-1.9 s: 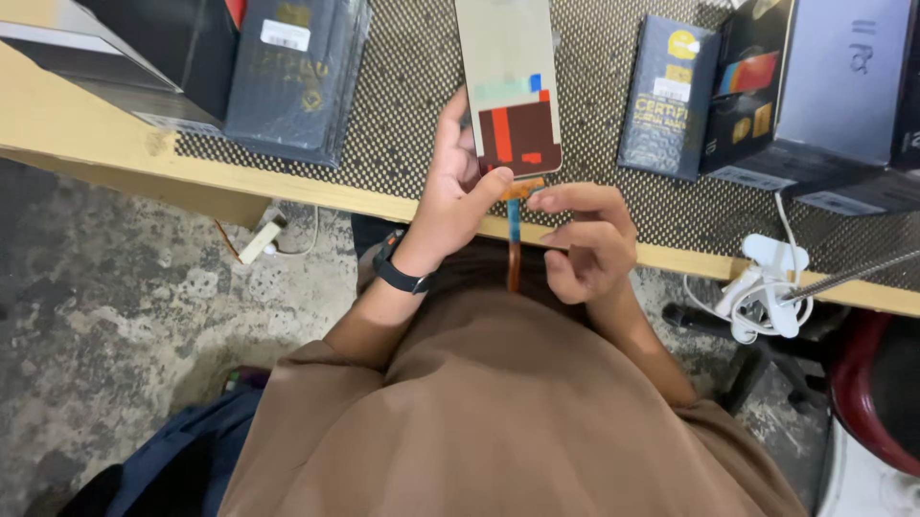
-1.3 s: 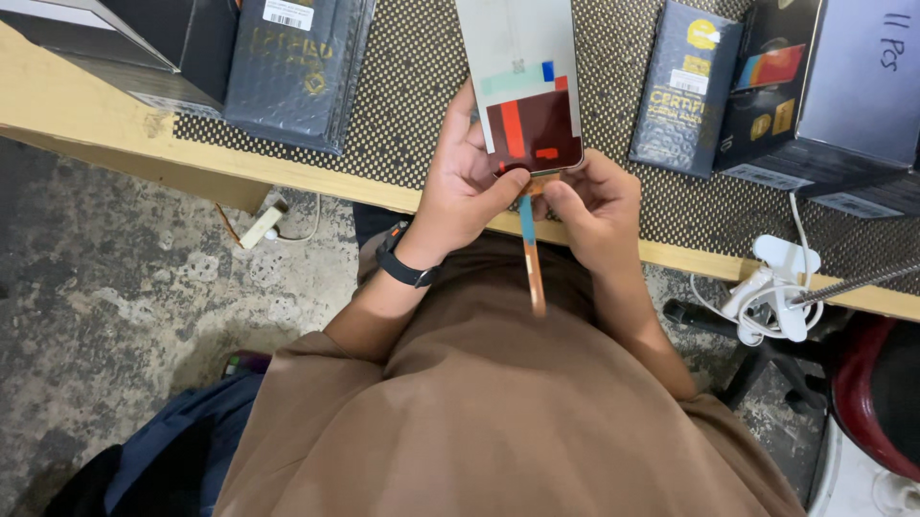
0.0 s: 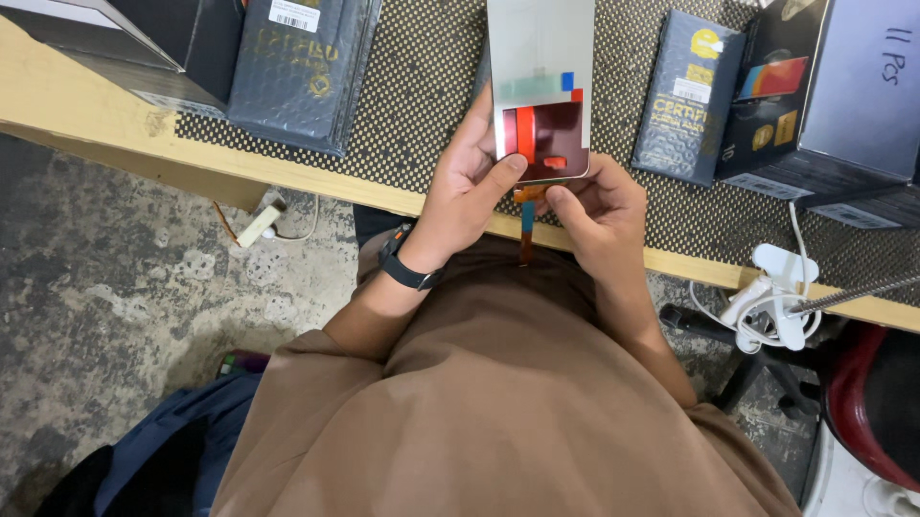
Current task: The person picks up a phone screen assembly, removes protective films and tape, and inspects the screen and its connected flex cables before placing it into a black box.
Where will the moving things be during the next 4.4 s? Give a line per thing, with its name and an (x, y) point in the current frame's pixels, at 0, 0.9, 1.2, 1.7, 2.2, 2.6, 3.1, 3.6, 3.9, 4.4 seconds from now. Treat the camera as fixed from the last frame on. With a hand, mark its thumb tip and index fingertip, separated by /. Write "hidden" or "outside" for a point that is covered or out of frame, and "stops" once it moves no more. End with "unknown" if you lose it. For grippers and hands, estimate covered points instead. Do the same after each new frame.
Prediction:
phone screen assembly: (542, 69) (538, 54) (550, 55) (554, 58) (556, 55) (561, 51) (554, 62) (556, 63) (528, 50) (504, 32)
left hand: (523, 156)/(499, 75) (521, 151)/(494, 67) (531, 154)/(508, 68) (547, 187)/(512, 69) (547, 179)/(511, 59) (545, 186)/(512, 67) (540, 179)/(513, 66) (548, 183)/(510, 71) (534, 166)/(484, 62) (519, 150)/(470, 56)
right hand: (551, 188)/(555, 176) (549, 181)/(557, 167) (552, 181)/(571, 151) (561, 181)/(580, 149) (554, 181)/(585, 148) (562, 176)/(596, 135) (553, 185)/(590, 129) (556, 182)/(589, 142) (540, 192)/(565, 174) (537, 248)/(561, 206)

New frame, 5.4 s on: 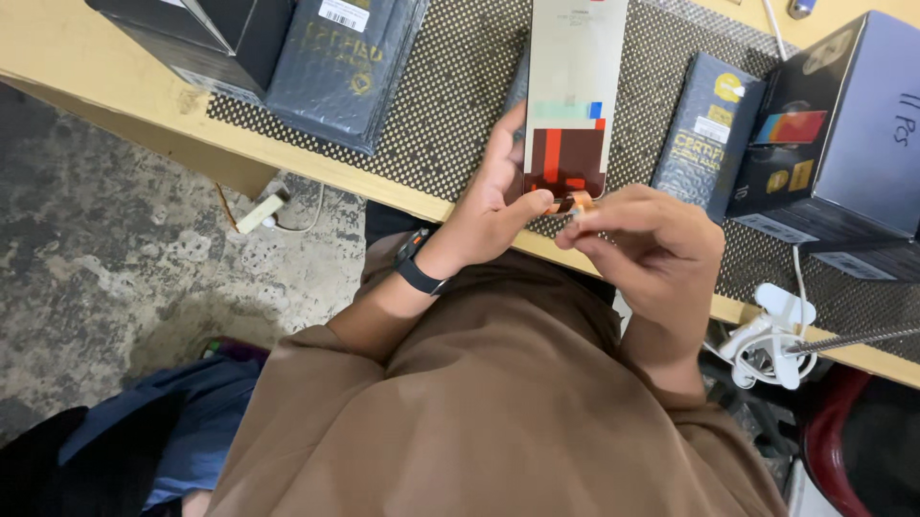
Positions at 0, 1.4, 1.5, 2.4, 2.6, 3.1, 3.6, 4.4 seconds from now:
phone screen assembly: (572, 95) (578, 98) (579, 99) (562, 96) (560, 102) (583, 116) (597, 120) (614, 129)
left hand: (553, 190)/(536, 100) (552, 194)/(539, 99) (554, 190)/(541, 100) (523, 174)/(517, 103) (550, 218)/(517, 115) (568, 233)/(545, 137) (569, 240)/(553, 153) (568, 237)/(565, 156)
right hand: (573, 231)/(578, 226) (583, 214)/(579, 209) (589, 221)/(590, 195) (572, 197)/(570, 171) (584, 201)/(581, 170) (591, 154)/(611, 146) (610, 179)/(624, 179) (634, 175)/(632, 188)

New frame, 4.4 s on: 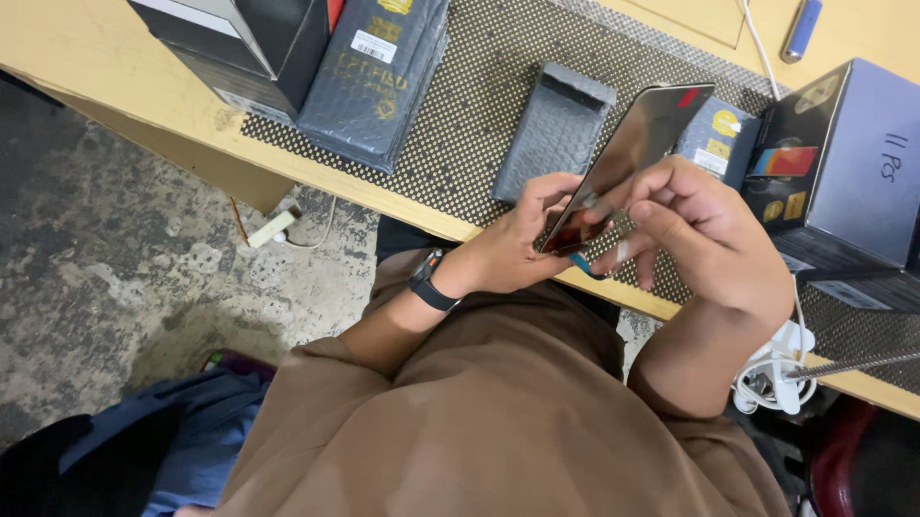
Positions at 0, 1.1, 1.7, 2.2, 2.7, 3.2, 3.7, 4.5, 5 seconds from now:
phone screen assembly: (621, 161) (585, 121) (575, 122) (558, 129) (556, 130) (593, 141) (599, 146) (617, 212) (630, 226)
left hand: (576, 259)/(575, 184) (558, 213)/(546, 140) (552, 202)/(537, 134) (550, 180)/(539, 131) (562, 186)/(537, 136) (578, 213)/(578, 131) (570, 236)/(585, 143) (565, 299)/(612, 199) (570, 298)/(617, 198)
right hand: (640, 203)/(637, 215) (600, 155)/(613, 171) (632, 170)/(652, 140) (529, 216)/(609, 132) (527, 217)/(608, 132) (570, 238)/(615, 180) (574, 268)/(572, 230) (682, 204)/(683, 189) (711, 239)/(683, 140)

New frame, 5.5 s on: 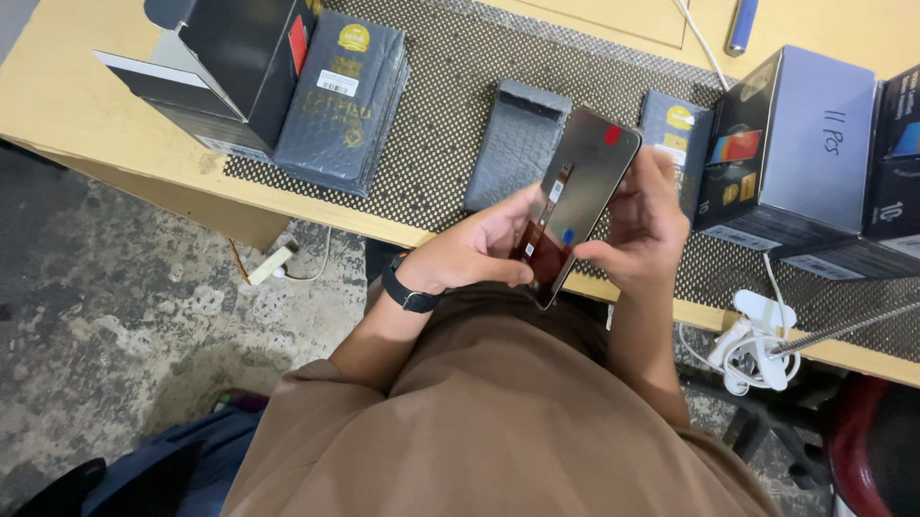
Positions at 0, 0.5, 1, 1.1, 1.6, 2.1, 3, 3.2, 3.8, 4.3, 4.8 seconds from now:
phone screen assembly: (575, 204) (584, 170) (594, 188) (592, 196) (584, 234) (594, 186) (566, 148) (574, 148) (581, 153) (577, 148) (576, 156)
clear protective film with gold logo: hidden hidden hidden hidden hidden hidden (566, 148) (574, 148) (581, 153) (506, 240) (574, 238)
left hand: (538, 285)/(559, 188) (571, 272)/(549, 152) (569, 290)/(580, 282) (570, 299)/(580, 293) (592, 239)/(609, 234) (519, 169)/(553, 139) (491, 185)/(504, 164) (494, 183)/(509, 163) (508, 207)/(515, 189) (504, 200)/(509, 189) (502, 203)/(504, 184)
right hand: (577, 252)/(644, 143) (595, 191)/(620, 142) (593, 205)/(590, 140) (587, 213)/(587, 143) (579, 248)/(570, 176) (604, 207)/(617, 163) (659, 170)/(658, 146) (664, 165)/(665, 148) (647, 158)/(658, 161) (521, 330)/(521, 324) (662, 248)/(656, 253)

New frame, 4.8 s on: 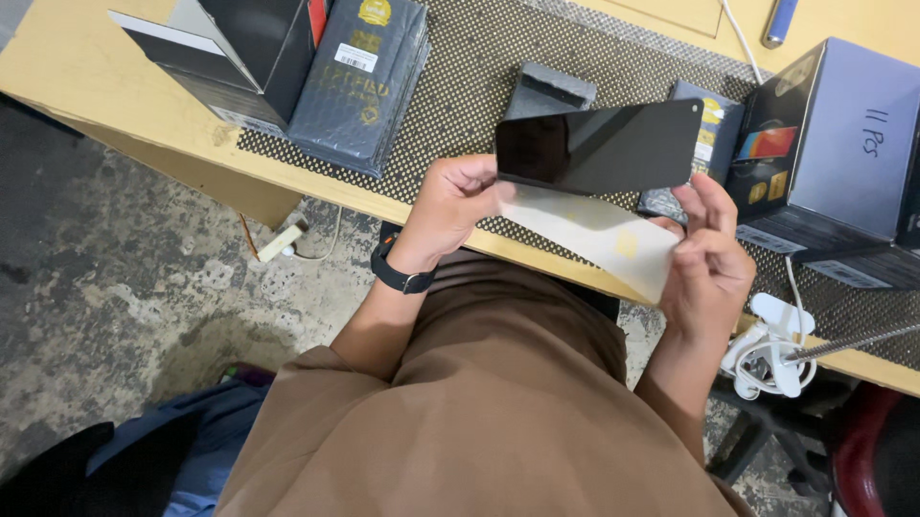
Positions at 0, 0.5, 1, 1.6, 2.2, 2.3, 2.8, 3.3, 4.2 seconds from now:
phone screen assembly: (598, 148) (609, 171) (608, 173) (617, 187) (619, 191) (618, 191) (613, 214) (602, 226) (599, 242)
clear protective film with gold logo: (589, 233) (590, 247) (590, 248) (595, 254) (604, 247) (608, 232) (613, 215) (602, 226) (599, 235)
left hand: (517, 193)/(520, 173) (519, 199)/(528, 175) (514, 204)/(523, 184) (517, 208)/(530, 190) (530, 207)/(536, 192) (529, 208)/(537, 193) (525, 222)/(538, 195) (518, 210)/(538, 191) (526, 183)/(491, 215)
right hand: (681, 248)/(674, 253) (684, 261)/(686, 268) (685, 260)/(684, 265) (687, 273)/(687, 275) (696, 264)/(698, 269) (697, 255)/(702, 264) (699, 260)/(712, 261) (683, 282)/(693, 274) (698, 266)/(698, 267)

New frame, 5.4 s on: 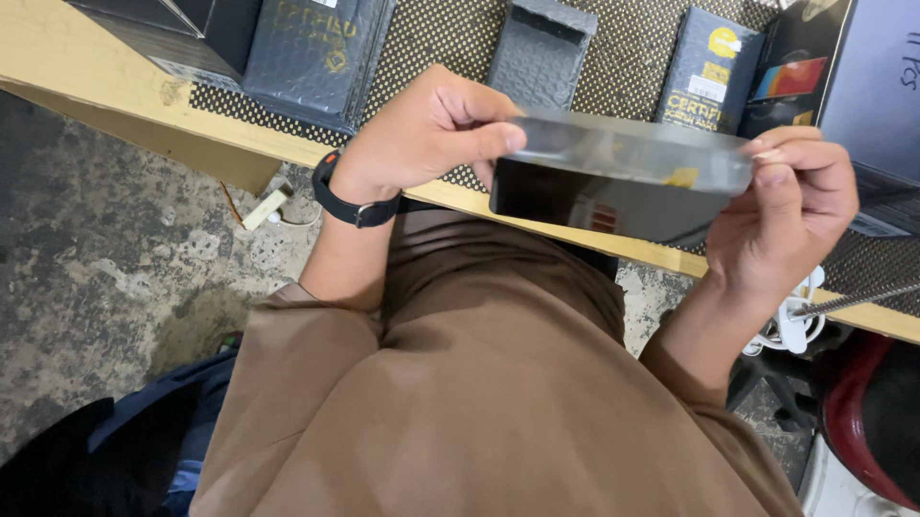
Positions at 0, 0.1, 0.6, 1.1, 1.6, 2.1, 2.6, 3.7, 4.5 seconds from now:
phone screen assembly: (615, 192) (612, 190) (585, 201) (591, 116) (600, 64) (602, 65) (603, 72) (601, 29) (611, 29)
clear protective film with gold logo: (630, 152) (630, 149) (612, 197) (594, 111) (600, 64) (602, 65) (603, 72) (601, 29) (611, 29)
left hand: (527, 139)/(523, 157) (521, 135)/(534, 141) (514, 157)/(462, 172) (506, 123)/(516, 129) (517, 147)/(523, 115) (514, 145)/(521, 122) (518, 153)/(518, 135) (532, 128)/(531, 96) (535, 126)/(538, 93)
right hand: (771, 158)/(774, 164) (774, 156)/(777, 160) (760, 209)/(758, 216) (708, 240)/(700, 241) (536, 227)/(531, 164) (549, 205)/(539, 146) (715, 105)/(754, 16) (572, 129)/(581, 113) (596, 131)/(598, 99)

